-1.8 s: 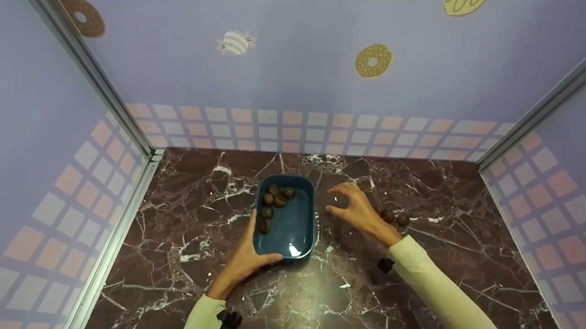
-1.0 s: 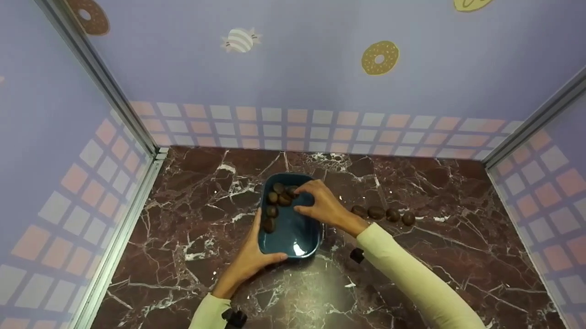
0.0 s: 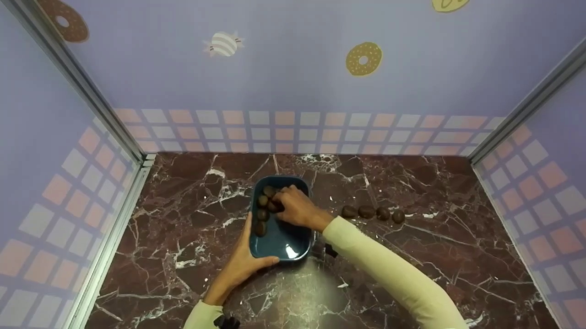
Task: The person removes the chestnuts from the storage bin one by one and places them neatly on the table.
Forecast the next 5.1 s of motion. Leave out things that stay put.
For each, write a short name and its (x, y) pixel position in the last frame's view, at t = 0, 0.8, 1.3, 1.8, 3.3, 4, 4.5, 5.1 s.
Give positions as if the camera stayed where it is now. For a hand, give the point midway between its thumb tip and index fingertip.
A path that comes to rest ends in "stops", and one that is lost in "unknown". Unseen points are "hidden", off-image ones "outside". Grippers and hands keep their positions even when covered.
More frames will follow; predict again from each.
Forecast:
brown chestnut: (275, 207) (275, 215) (289, 215) (310, 215) (347, 231) stops
right hand: (272, 207) (274, 211) (286, 212) (307, 212) (345, 228) (347, 228) (346, 227) (344, 217)

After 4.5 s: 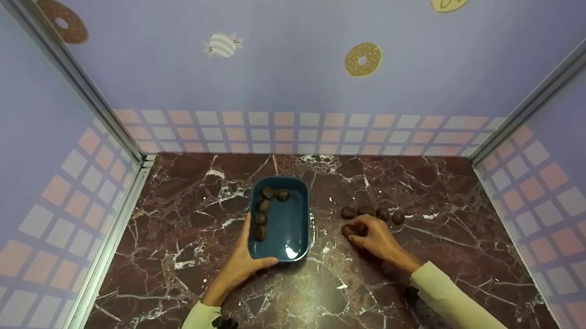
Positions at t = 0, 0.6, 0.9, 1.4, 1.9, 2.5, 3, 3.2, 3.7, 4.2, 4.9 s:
brown chestnut: (283, 195) (283, 195) (283, 195) (283, 195) (283, 195) (283, 195) (282, 195) (281, 197) (280, 207) (279, 216) (292, 218)
right hand: (346, 228) (343, 219) (334, 217) (313, 212) (298, 204) (283, 199) (279, 196) (280, 196) (278, 203) (278, 212) (290, 216)

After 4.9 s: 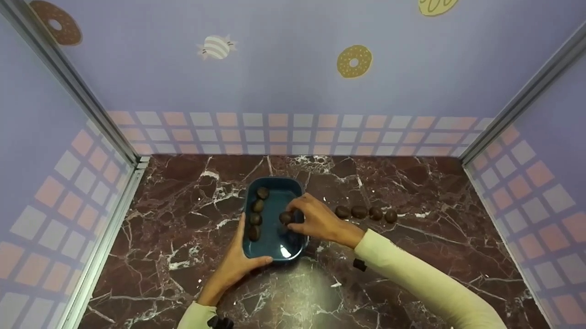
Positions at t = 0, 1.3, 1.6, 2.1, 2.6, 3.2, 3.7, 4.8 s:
brown chestnut: (286, 218) (324, 216) (336, 220) (349, 225) (358, 228) (361, 229) (361, 229) hidden
right hand: (284, 215) (323, 216) (335, 219) (348, 223) (357, 227) (358, 227) (358, 226) (327, 205)

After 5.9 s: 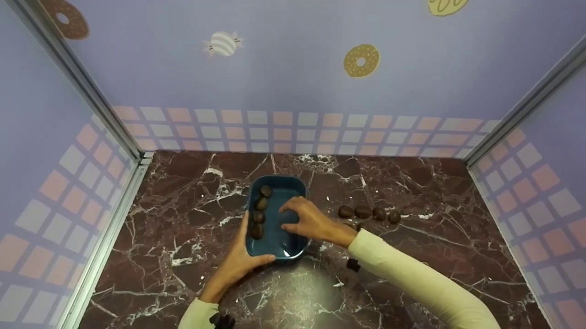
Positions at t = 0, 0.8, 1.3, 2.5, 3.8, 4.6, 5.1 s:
brown chestnut: (257, 231) (257, 231) (257, 233) (275, 224) (333, 218) (365, 221) (377, 226)
right hand: (278, 216) (260, 227) (255, 230) (273, 221) (329, 218) (363, 219) (375, 223)

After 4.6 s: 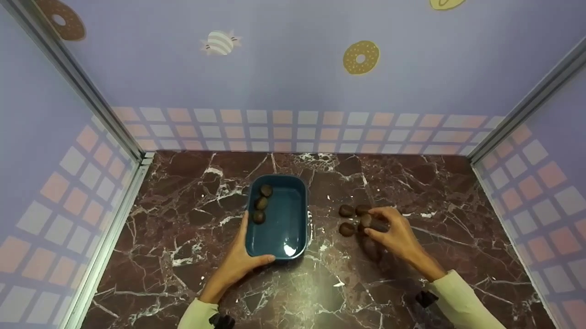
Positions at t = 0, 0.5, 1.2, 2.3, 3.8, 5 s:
brown chestnut: (365, 220) (378, 226) (382, 231) hidden hidden (380, 232)
right hand: (364, 218) (376, 223) (379, 226) (352, 204) (279, 210) (257, 218)

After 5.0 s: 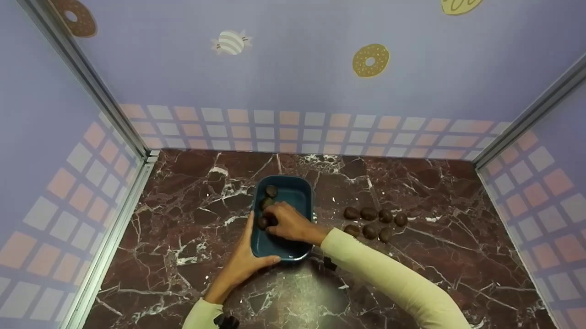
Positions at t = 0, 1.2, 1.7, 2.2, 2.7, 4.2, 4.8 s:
brown chestnut: (263, 222) (267, 221) (277, 216) (287, 221) (299, 226) (353, 231) (374, 228)
right hand: (262, 219) (263, 218) (273, 214) (284, 218) (294, 224) (349, 229) (372, 225)

